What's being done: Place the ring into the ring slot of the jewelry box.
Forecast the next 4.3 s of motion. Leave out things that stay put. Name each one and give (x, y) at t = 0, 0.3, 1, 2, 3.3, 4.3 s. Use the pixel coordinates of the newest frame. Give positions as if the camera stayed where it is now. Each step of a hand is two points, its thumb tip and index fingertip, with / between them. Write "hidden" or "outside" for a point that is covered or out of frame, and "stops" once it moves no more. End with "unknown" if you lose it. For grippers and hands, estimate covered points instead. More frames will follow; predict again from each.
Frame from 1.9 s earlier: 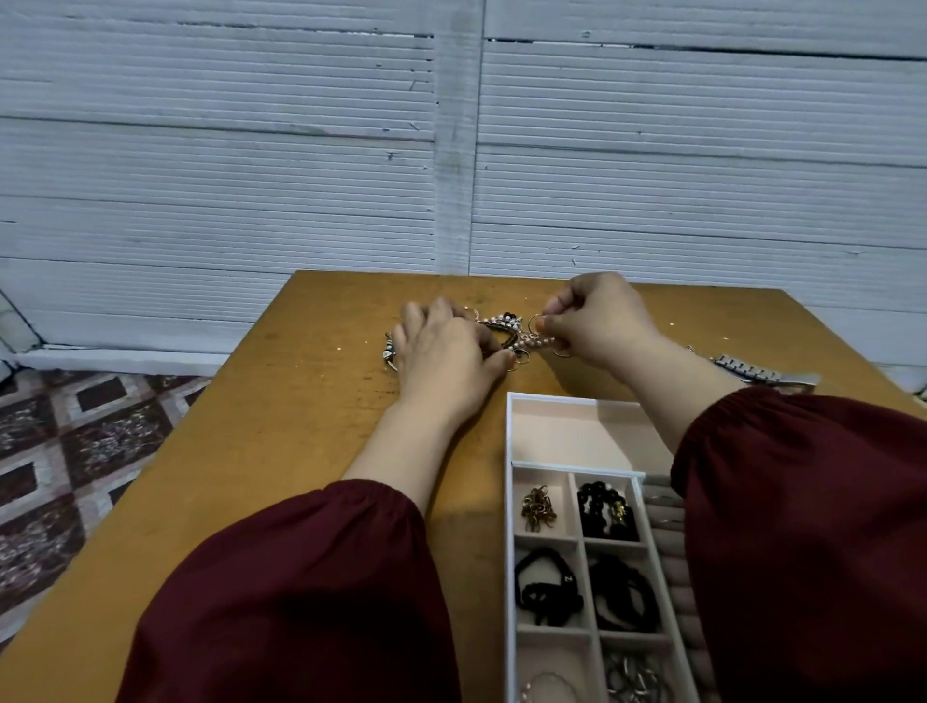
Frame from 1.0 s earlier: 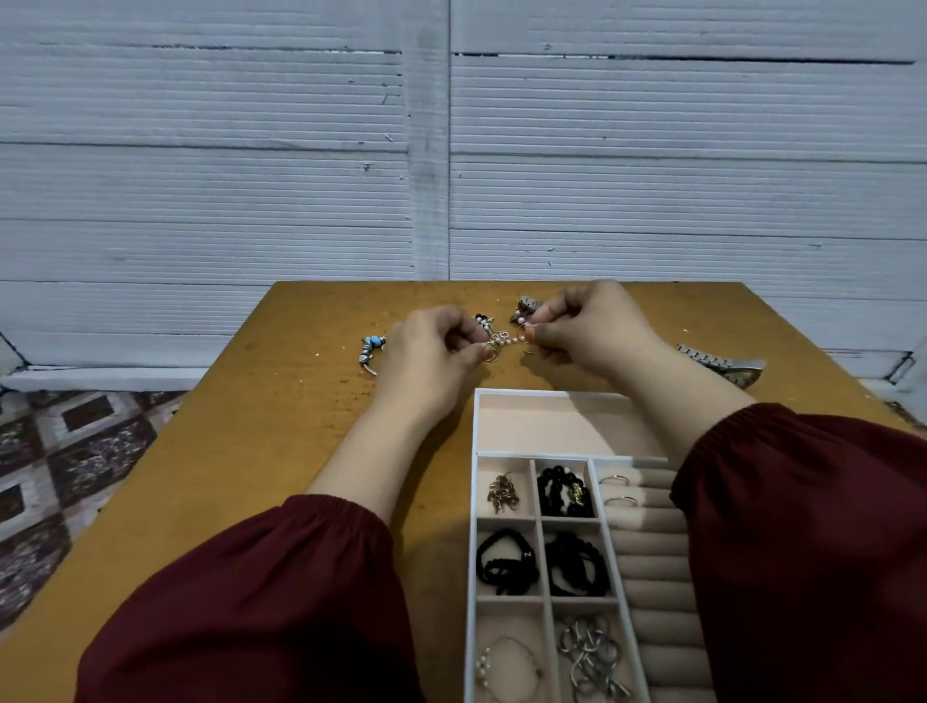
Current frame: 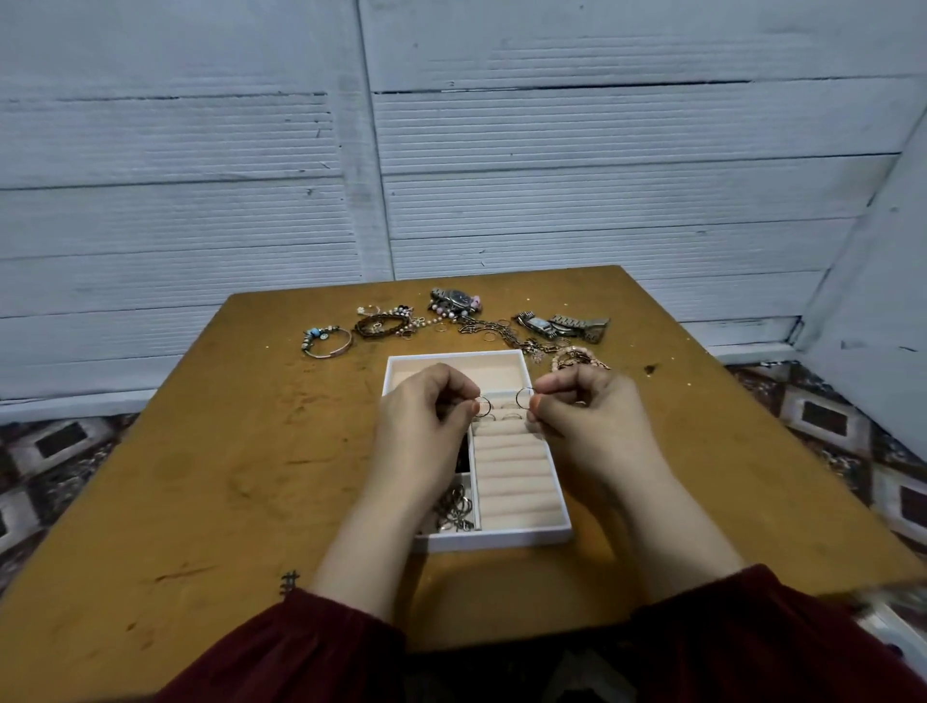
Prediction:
thin metal ring: (481, 407) (487, 412) hidden (488, 433) stops
thin metal ring: (526, 399) (525, 402) (520, 412) (516, 427) stops
left hand: (471, 402)/(480, 398) (473, 407)/(487, 399) (490, 416)/(502, 418) (460, 401)/(472, 392) (463, 381)/(466, 393) (455, 378)/(457, 391)
right hand: (535, 404)/(536, 391) (535, 406)/(534, 394) (531, 413)/(524, 406) (525, 417)/(513, 417) (529, 429)/(508, 425) (519, 420)/(518, 411)

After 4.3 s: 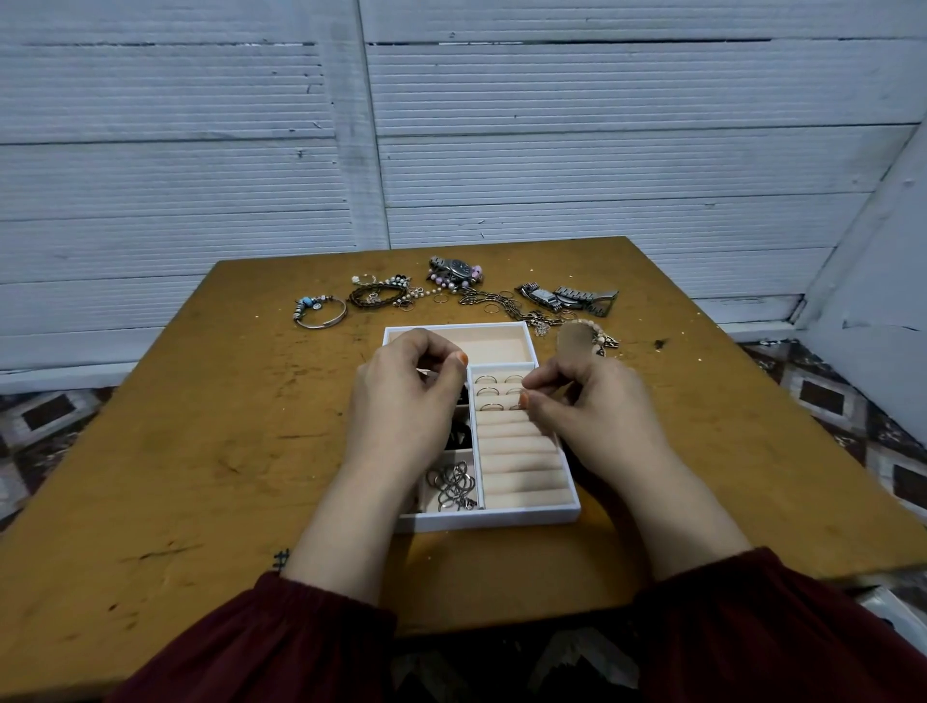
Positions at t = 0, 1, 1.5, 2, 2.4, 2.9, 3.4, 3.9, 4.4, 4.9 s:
thin metal ring: hidden hidden hidden (438, 298) (440, 297) (442, 296) (444, 296) (464, 283) (491, 360) (491, 400)
thin metal ring: hidden hidden hidden hidden hidden hidden (492, 304) (518, 294) (532, 369) (541, 392)
left hand: (458, 349)/(460, 363) (472, 298)/(476, 302) (428, 257)/(439, 258) (419, 282)/(429, 280) (441, 292)/(445, 289) (445, 296)/(440, 292) (439, 293)/(444, 286) (455, 278)/(461, 275) (480, 356)/(482, 354) (478, 392)/(488, 387)
right hand: (523, 395)/(523, 385) (574, 312)/(565, 297) (531, 272)/(521, 265) (492, 303)/(486, 298) (486, 300)/(487, 298) (489, 306)/(494, 302) (500, 298)/(490, 293) (517, 293)/(515, 288) (536, 361)/(539, 357) (549, 385)/(552, 384)

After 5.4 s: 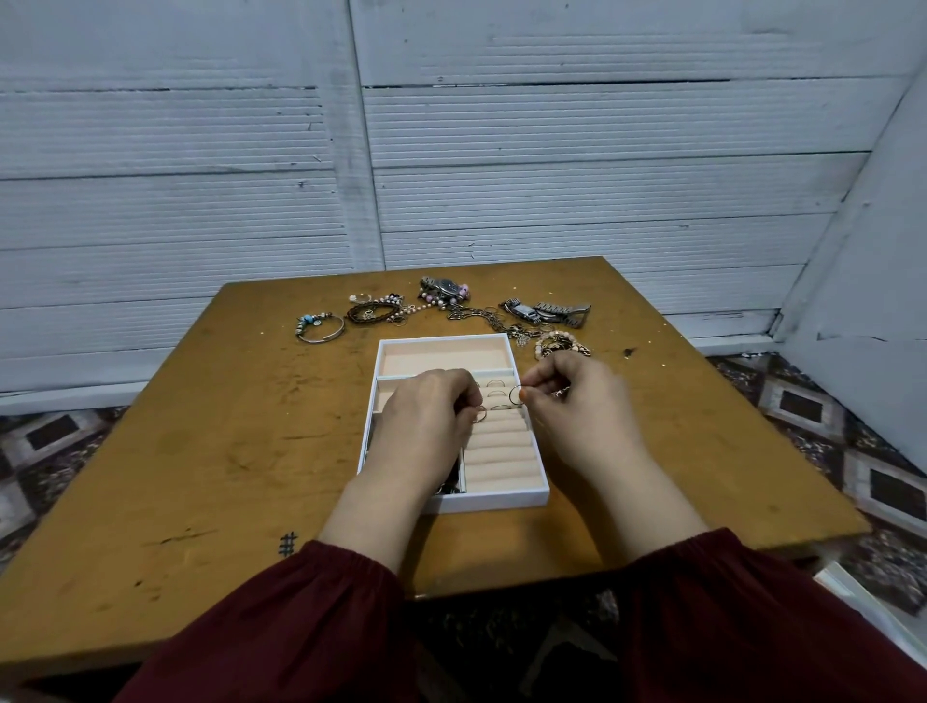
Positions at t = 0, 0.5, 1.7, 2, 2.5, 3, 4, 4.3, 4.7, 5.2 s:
thin metal ring: (516, 396) (515, 399) (502, 409) (500, 414) stops
left hand: (474, 402)/(483, 400) (470, 404)/(490, 403) (420, 382)/(434, 379) (409, 378)/(419, 373) (408, 378)/(415, 370) (407, 376)/(414, 369) (388, 374)/(399, 364) (385, 371)/(397, 363) (384, 374)/(394, 366) (389, 370)/(401, 362)
right hand: (525, 390)/(523, 387) (523, 394)/(524, 391) (509, 398)/(505, 398) (507, 403)/(502, 403) (517, 405)/(501, 404) (522, 408)/(501, 406) (511, 397)/(504, 396) stops

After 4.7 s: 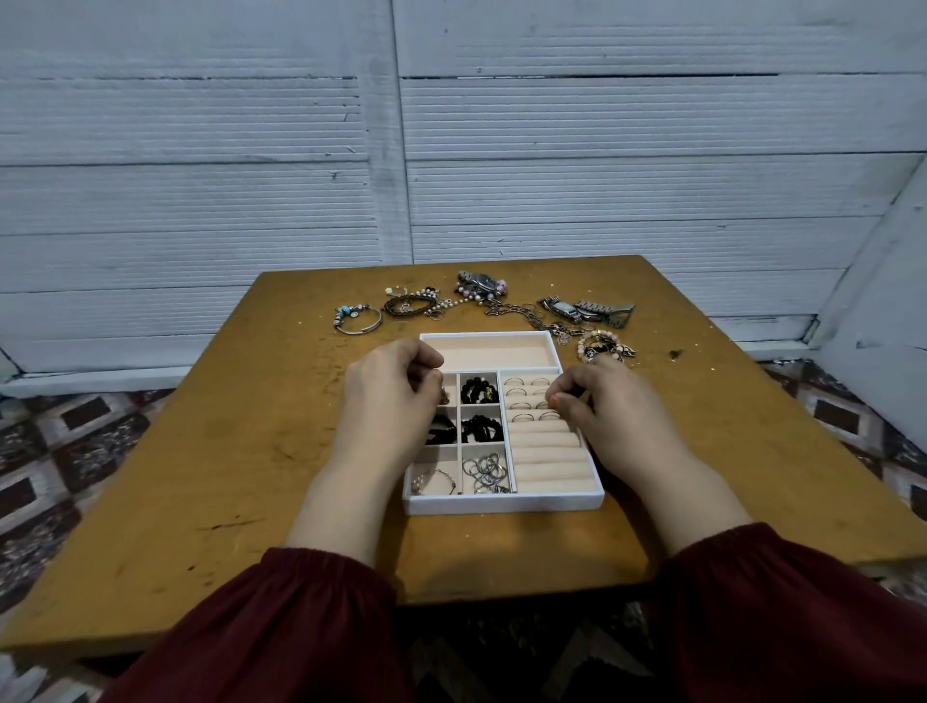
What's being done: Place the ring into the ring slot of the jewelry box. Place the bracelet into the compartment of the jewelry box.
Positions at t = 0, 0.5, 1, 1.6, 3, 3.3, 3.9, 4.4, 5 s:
pale beaded charm bracelet: (600, 345) (600, 345) (600, 345) (600, 346) (653, 319) (673, 317) (704, 341) stops
left hand: (433, 368)/(444, 360) (439, 364)/(451, 356) (510, 349)/(526, 342) (567, 313)/(579, 313) (586, 314)/(602, 313) (595, 331)/(606, 327) (626, 348)/(635, 329) (662, 370)/(652, 317) (626, 365)/(639, 355)
right hand: (552, 390)/(546, 395) (556, 393)/(549, 393) (601, 367)/(595, 363) (621, 347)/(607, 338) (673, 288)/(666, 290) (700, 291)/(694, 292) (726, 313)/(715, 313) (724, 312)/(719, 311) (723, 316)/(714, 317)

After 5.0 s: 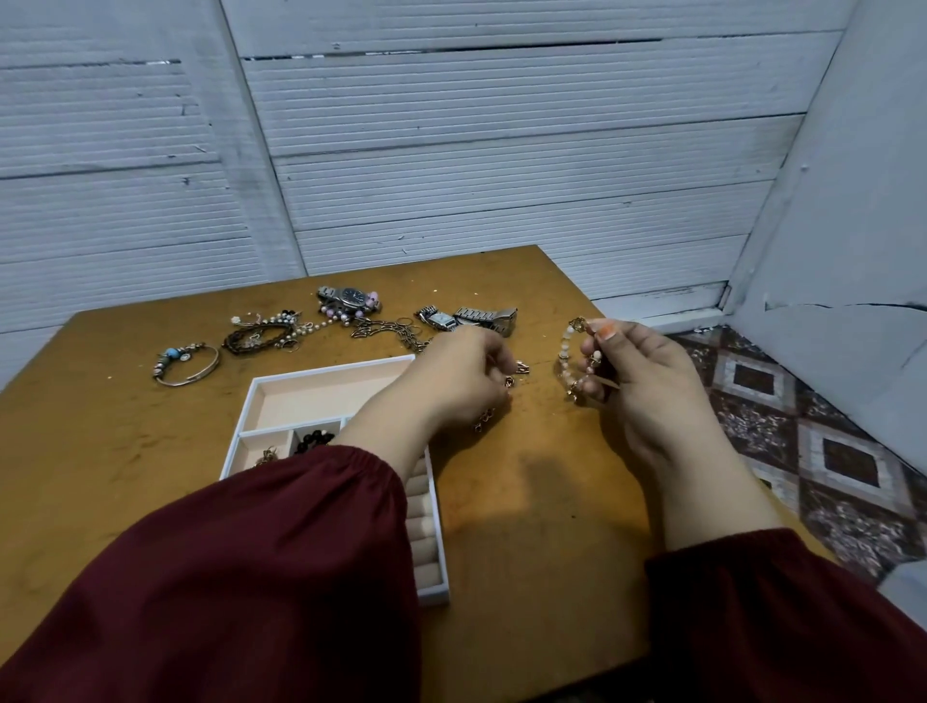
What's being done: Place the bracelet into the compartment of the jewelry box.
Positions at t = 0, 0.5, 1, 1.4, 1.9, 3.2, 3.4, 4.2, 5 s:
pale beaded charm bracelet: (581, 359) (573, 364) (570, 374) (567, 376) (571, 377) (517, 370) (484, 367) (265, 424) (262, 418)
chain bracelet with black plate: (495, 399) (500, 393) (500, 401) (499, 402) (490, 366) (450, 288) (388, 281) (170, 385) (171, 348)
left hand: (500, 388)/(515, 374) (500, 392)/(492, 380) (487, 353)/(503, 355) (489, 368)/(495, 367) (486, 340)/(488, 336) (465, 246)/(448, 224) (404, 232)/(378, 212) (184, 309)/(146, 297) (192, 283)/(165, 275)
right hand: (596, 322)/(585, 325) (587, 332)/(583, 327) (582, 335)/(581, 328) (575, 340)/(573, 332) (566, 349)/(573, 327) (517, 322)/(510, 305) (483, 314)/(477, 296) (263, 371)/(247, 357) (265, 374)/(249, 356)

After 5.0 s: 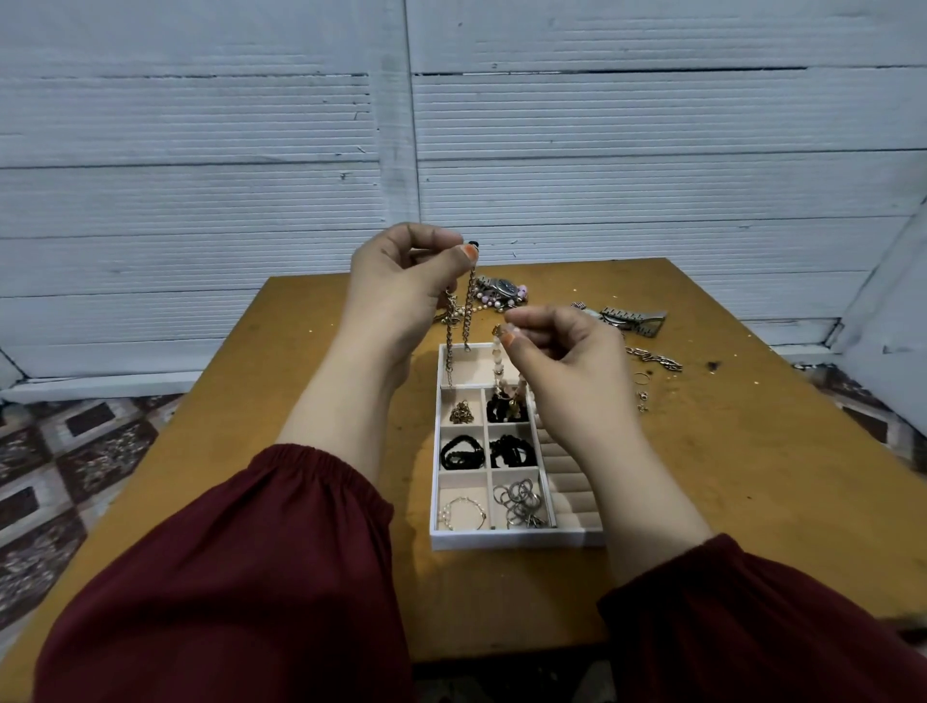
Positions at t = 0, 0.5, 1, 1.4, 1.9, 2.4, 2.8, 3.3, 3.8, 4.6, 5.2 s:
pale beaded charm bracelet: (505, 367) (513, 369) (518, 371) (522, 370) (523, 372) (525, 372) (526, 372) (521, 375) (480, 413) (463, 442) (458, 451)
chain bracelet with black plate: (462, 300) (461, 337) (463, 365) (466, 380) (466, 396) (467, 405) (469, 406) (461, 409) stops
left hand: (476, 253)/(463, 244) (469, 291)/(458, 282) (469, 327)/(460, 315) (470, 345)/(462, 335) (463, 383)/(461, 374) (474, 385)/(470, 362) (474, 391)/(471, 366) (463, 372)/(456, 372) (409, 367)/(413, 376) (379, 379)/(384, 387) (390, 382)/(392, 386)
right hand: (505, 333)/(504, 316) (511, 336)/(510, 318) (517, 335)/(517, 318) (520, 333)/(520, 318) (523, 335)/(523, 319) (528, 336)/(527, 320) (529, 336)/(528, 320) (525, 339)/(524, 323) (482, 375)/(475, 352) (494, 407)/(471, 386) (477, 400)/(469, 394)

